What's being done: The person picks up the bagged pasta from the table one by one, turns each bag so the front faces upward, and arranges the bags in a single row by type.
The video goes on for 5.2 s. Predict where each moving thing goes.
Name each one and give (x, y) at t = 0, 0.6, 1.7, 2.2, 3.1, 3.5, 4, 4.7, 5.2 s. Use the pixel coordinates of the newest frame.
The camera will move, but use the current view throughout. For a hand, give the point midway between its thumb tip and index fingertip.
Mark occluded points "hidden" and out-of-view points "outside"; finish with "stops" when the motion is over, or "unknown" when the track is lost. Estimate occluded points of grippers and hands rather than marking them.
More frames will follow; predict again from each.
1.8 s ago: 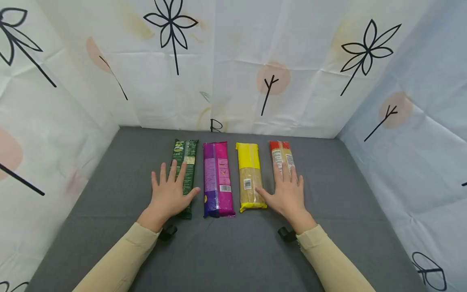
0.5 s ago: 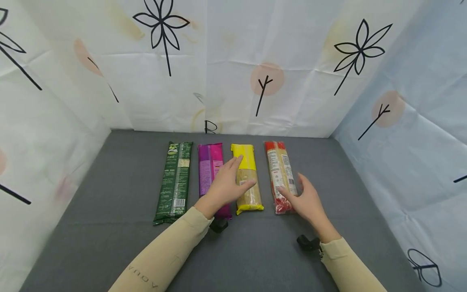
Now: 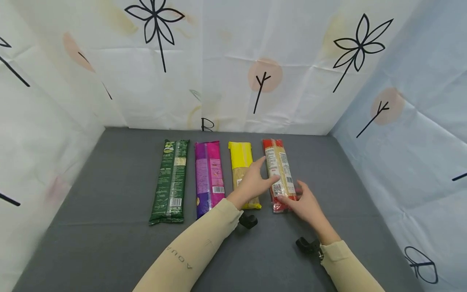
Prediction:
red pasta bag: (279, 173) (279, 173) (277, 171) (276, 165) (268, 167) (265, 164) (268, 165) (276, 168) (288, 171)
left hand: (271, 167) (276, 175) (275, 172) (272, 164) (266, 166) (261, 160) (263, 161) (272, 168) (283, 183)
right hand: (289, 188) (286, 192) (283, 190) (283, 187) (270, 198) (283, 184) (280, 186) (286, 184) (298, 185)

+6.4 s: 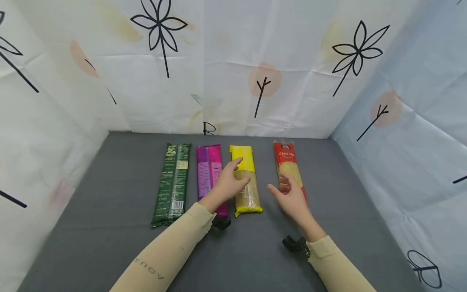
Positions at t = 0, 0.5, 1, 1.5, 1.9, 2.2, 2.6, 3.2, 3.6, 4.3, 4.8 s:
yellow pasta bag: (245, 178) (245, 178) (245, 178) (244, 179) (245, 178) (244, 178) (245, 178) (247, 179) (248, 179) (249, 170) (245, 162)
left hand: (246, 168) (237, 169) (240, 171) (239, 174) (239, 175) (239, 175) (240, 175) (241, 174) (242, 174) (245, 163) (239, 156)
right hand: (274, 181) (259, 186) (253, 190) (251, 194) (250, 195) (250, 196) (248, 194) (249, 191) (252, 190) (254, 182) (252, 182)

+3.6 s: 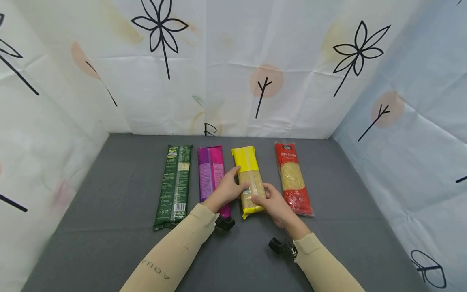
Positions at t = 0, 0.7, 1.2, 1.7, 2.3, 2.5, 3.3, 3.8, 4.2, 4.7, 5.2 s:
yellow pasta bag: (250, 180) (251, 171) (247, 163) (243, 168) (240, 172) (239, 173) (242, 175) (244, 176) (249, 173) (259, 170) (260, 176)
left hand: (244, 175) (247, 163) (241, 157) (235, 160) (232, 162) (231, 162) (235, 163) (237, 165) (241, 164) (253, 173) (256, 183)
right hand: (254, 191) (256, 183) (254, 183) (251, 190) (247, 196) (244, 198) (254, 187) (254, 188) (258, 185) (267, 181) (268, 184)

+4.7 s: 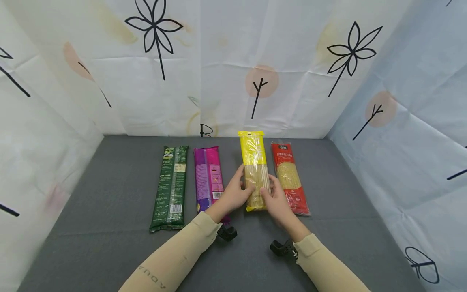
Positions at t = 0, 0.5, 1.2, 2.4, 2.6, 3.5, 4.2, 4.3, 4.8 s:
left hand: (249, 173) (252, 183) (251, 188) (249, 185) (243, 179) (214, 171) (202, 170) stops
right hand: (263, 181) (264, 184) (261, 188) (263, 183) (259, 179) (233, 186) (221, 192) (220, 193) (216, 196)

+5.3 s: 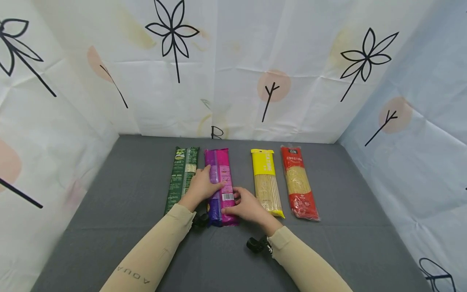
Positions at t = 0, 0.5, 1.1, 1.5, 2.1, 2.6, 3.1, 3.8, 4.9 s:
purple and pink pasta bag: (220, 186) (220, 186) (223, 187) (224, 189) (223, 187) (225, 182) (228, 173) (226, 163) (221, 170)
left hand: (215, 174) (215, 173) (216, 174) (219, 176) (216, 167) (218, 163) (220, 155) (218, 148) (210, 154)
right hand: (225, 200) (224, 201) (226, 199) (227, 203) (225, 197) (229, 193) (233, 185) (234, 182) (224, 188)

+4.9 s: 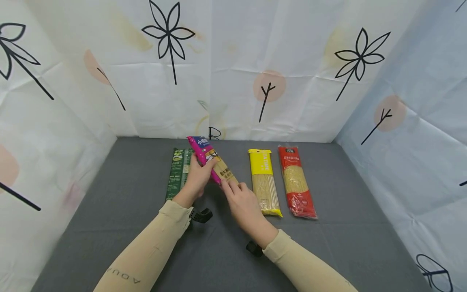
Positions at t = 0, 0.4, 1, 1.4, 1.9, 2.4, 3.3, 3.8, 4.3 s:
purple and pink pasta bag: (218, 170) (218, 172) (219, 176) (220, 180) (220, 182) (222, 181) (229, 182) stops
left hand: (207, 154) (205, 153) (207, 153) (210, 156) (211, 157) (213, 159) (220, 180) (218, 180) (218, 185)
right hand: (222, 188) (220, 193) (223, 190) (229, 189) (226, 195) (227, 193) (233, 189) stops

